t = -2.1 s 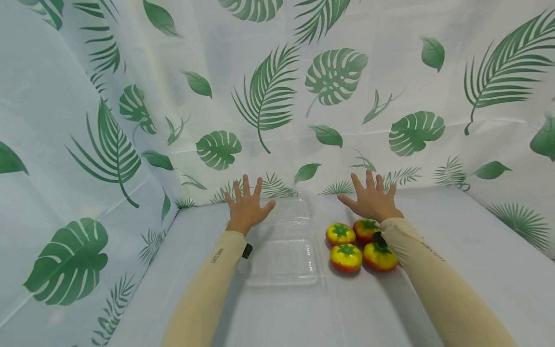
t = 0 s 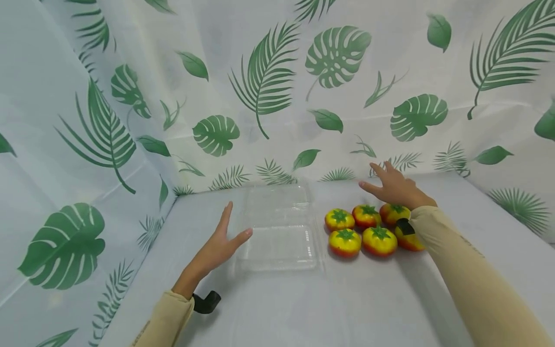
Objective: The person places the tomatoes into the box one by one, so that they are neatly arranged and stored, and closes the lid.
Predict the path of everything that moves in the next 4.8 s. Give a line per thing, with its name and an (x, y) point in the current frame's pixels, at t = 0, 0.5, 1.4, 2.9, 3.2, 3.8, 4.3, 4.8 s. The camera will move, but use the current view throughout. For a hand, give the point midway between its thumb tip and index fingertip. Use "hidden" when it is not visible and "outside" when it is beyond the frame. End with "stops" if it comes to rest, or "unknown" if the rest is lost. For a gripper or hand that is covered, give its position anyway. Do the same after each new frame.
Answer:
red and yellow tomato: (395, 214) (395, 214) (394, 214) (391, 197) (386, 192) (364, 184) (336, 186) (321, 184)
left hand: (250, 214) (260, 230) (263, 235) unknown
right hand: (374, 177) (383, 188) (395, 212) (398, 195) (393, 188) (373, 179) (346, 180) (329, 179)

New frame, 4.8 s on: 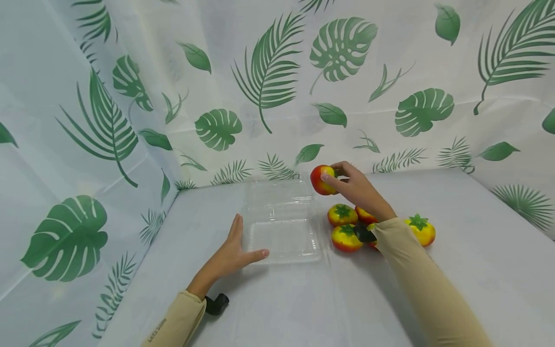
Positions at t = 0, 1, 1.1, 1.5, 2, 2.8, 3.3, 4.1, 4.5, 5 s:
red and yellow tomato: (325, 179) (293, 182) (290, 184) (277, 195) (264, 207) (259, 217) (258, 223) stops
right hand: (333, 174) (298, 174) (295, 175) (283, 188) (269, 202) (264, 212) (265, 211) (279, 203) (286, 197) (297, 196)

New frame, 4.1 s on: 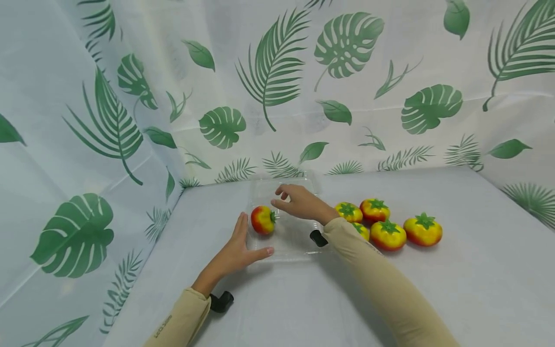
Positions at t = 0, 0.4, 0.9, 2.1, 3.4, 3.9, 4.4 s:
right hand: (283, 201) (290, 196) (301, 194) (380, 192) (419, 223) (422, 228) (426, 226)

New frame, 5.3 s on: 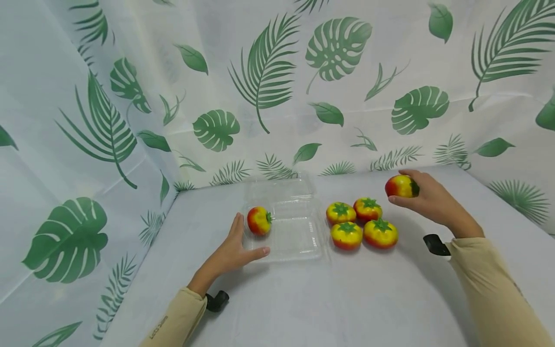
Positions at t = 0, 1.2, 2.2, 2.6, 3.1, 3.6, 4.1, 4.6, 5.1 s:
red and yellow tomato: (401, 189) (339, 176) (270, 210) (262, 224) (261, 232) (260, 235) (259, 238) stops
right hand: (402, 186) (340, 170) (272, 208) (264, 223) (264, 229) (263, 233) stops

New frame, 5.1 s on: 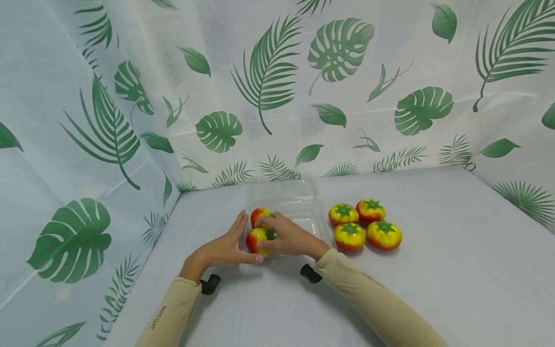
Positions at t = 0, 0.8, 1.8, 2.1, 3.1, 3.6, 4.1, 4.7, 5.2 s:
right hand: (266, 238) (272, 231) (268, 239) (267, 237) (272, 232) (268, 239) (275, 225) (293, 208) (285, 206)

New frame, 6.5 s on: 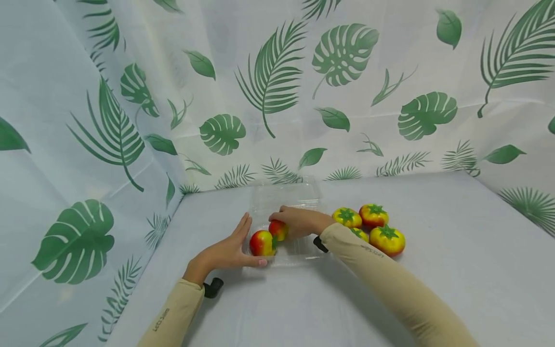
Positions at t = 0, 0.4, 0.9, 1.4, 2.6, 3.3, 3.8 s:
red and yellow tomato: (279, 229) (282, 225) (276, 218) (270, 215) (268, 211) (269, 217) (266, 219)
right hand: (287, 233) (290, 228) (284, 218) (280, 211) (274, 209) (276, 216) (272, 219)

